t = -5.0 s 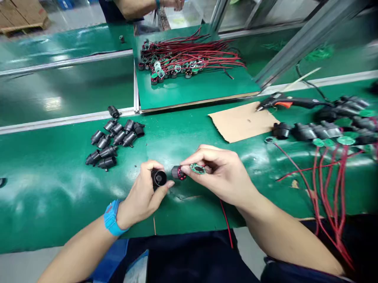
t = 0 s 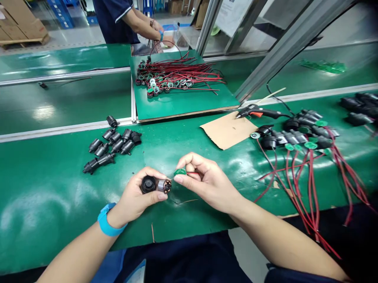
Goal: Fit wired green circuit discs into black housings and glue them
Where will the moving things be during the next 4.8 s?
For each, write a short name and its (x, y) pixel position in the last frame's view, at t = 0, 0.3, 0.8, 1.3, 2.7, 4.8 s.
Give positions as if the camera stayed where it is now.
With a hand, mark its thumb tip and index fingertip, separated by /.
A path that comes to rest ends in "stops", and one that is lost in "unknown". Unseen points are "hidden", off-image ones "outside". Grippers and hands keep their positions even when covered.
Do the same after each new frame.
black plastic housing: (148, 185) (148, 185) (151, 184) (156, 179) (165, 176) (290, 135)
wired green circuit disc with coil: (179, 174) (178, 173) (174, 182) (184, 171) (173, 171) (295, 141)
black plastic housing: (107, 160) (107, 160) (107, 160) (107, 160) (107, 160) (115, 158)
left hand: (168, 196)/(164, 181) (167, 195)/(162, 180) (168, 189)/(163, 178) (164, 189)/(162, 169) (168, 184)/(167, 173) (119, 152)/(121, 138)
right hand: (174, 176)/(176, 171) (168, 187)/(172, 182) (168, 180)/(168, 180) (175, 174)/(173, 172) (173, 178)/(164, 168) (261, 134)/(270, 128)

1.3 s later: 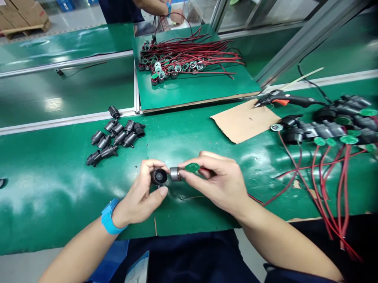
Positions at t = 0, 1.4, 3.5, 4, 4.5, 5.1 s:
black plastic housing: (159, 177) (169, 172) (335, 126) (303, 118) hidden hidden
wired green circuit disc with coil: (190, 168) (178, 167) (334, 134) hidden hidden hidden
black plastic housing: (109, 152) (109, 152) (117, 151) (136, 157) stops
wired green circuit disc with coil: hidden hidden hidden (156, 76) (159, 92) (132, 144)
left hand: (167, 186)/(165, 164) (172, 179)/(172, 168) (119, 145)/(121, 131) (140, 152)/(143, 148) (142, 150)/(143, 151) (123, 145)/(136, 143)
right hand: (181, 171)/(178, 169) (177, 174)/(169, 163) (287, 125)/(300, 118) (162, 85)/(159, 68) (155, 101)/(149, 87) (131, 141)/(123, 139)

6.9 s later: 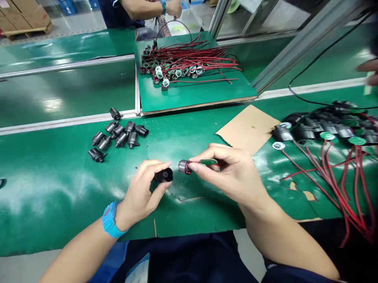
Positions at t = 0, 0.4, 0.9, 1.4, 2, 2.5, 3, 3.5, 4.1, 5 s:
black plastic housing: (164, 175) (162, 179) (162, 171) (171, 176) (211, 167) (304, 147) (293, 142) stops
wired green circuit disc with coil: (193, 165) (178, 176) (173, 168) (179, 177) (225, 181) (323, 157) (305, 155) (290, 153) stops
black plastic housing: (132, 139) (132, 139) (132, 139) (132, 139) (132, 139) (135, 152) (144, 162) (135, 159) (148, 185) (157, 175)
wired green circuit disc with coil: (166, 83) (166, 83) (166, 83) (166, 83) (166, 83) (166, 83) (166, 83) (160, 97) (180, 198) (201, 169)
left hand: (165, 181)/(169, 165) (169, 184)/(172, 168) (169, 176)/(168, 165) (168, 183)/(176, 172) (167, 176)/(161, 148) (141, 156)/(138, 149) (149, 163)/(150, 158) (145, 154)/(143, 149) (174, 193)/(168, 180) (163, 181)/(165, 159)
right hand: (190, 163)/(190, 164) (174, 176)/(172, 174) (176, 175)/(168, 164) (170, 184)/(170, 170) (220, 181)/(220, 172) (296, 150)/(316, 141) (185, 91)/(182, 82) (156, 105)/(155, 98) (176, 194)/(174, 183) (187, 169)/(185, 166)

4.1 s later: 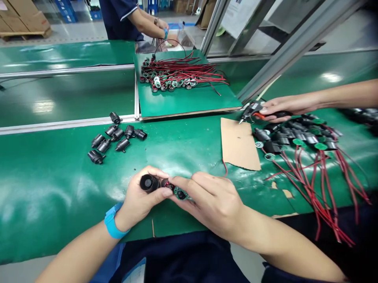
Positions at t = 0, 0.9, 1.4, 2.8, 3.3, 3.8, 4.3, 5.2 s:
black plastic housing: (148, 183) (156, 174) (154, 179) (163, 173) (172, 175) (219, 161) hidden hidden
wired green circuit disc with coil: (179, 193) (196, 168) (180, 174) (174, 168) (178, 175) (237, 168) hidden hidden
black plastic housing: (129, 131) (129, 131) (129, 131) (129, 131) (129, 131) (129, 131) (133, 130) (137, 153)
left hand: (173, 190)/(167, 178) (163, 180)/(164, 160) (167, 180)/(159, 174) (167, 179)/(166, 168) (165, 183)/(170, 175) (176, 193)/(169, 167) (140, 137)/(144, 132) (142, 146)/(145, 144)
right hand: (175, 190)/(173, 180) (185, 168)/(182, 165) (169, 176)/(168, 176) (177, 170)/(171, 170) (168, 183)/(170, 172) (224, 171)/(224, 160) (240, 133)/(242, 129) (155, 129)/(153, 126)

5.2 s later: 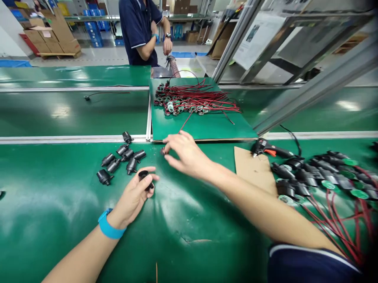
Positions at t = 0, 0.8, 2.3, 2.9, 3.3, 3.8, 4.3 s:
black plastic housing: (145, 179) (168, 221) (176, 206) (177, 209) (178, 209) (280, 195) (290, 189)
wired green circuit disc with coil: (166, 149) (199, 230) (186, 204) (188, 204) (188, 206) (296, 204) hidden
left hand: (152, 175)/(155, 171) (185, 243)/(179, 226) (180, 215)/(183, 201) (174, 214)/(184, 201) (178, 217)/(179, 199) (151, 179)/(151, 158) (142, 174)/(142, 162)
right hand: (166, 156)/(165, 152) (184, 233)/(180, 225) (190, 208)/(178, 195) (180, 215)/(175, 196) (180, 215)/(178, 201) (273, 202)/(284, 198) (259, 203)/(260, 195)

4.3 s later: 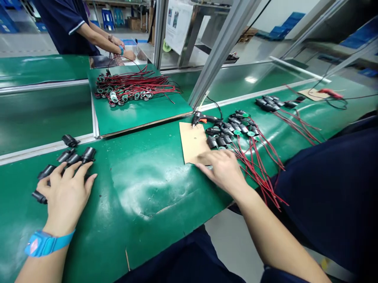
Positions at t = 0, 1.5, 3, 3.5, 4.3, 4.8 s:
black plastic housing: hidden (101, 178) (92, 180) (122, 196) (128, 201) (129, 194)
wired green circuit disc with coil: hidden (150, 95) (104, 124) (140, 193) (135, 188) (138, 187)
left hand: (94, 174)/(91, 162) (109, 181)/(106, 174) (107, 179)/(103, 170) (131, 203)/(132, 186) (136, 207)/(137, 189) (131, 200)/(138, 186)
right hand: (198, 161)/(199, 155) (150, 96)/(148, 95) (103, 125)/(104, 124) (137, 193)/(131, 192) (142, 186)/(130, 184) (130, 200)/(129, 184)

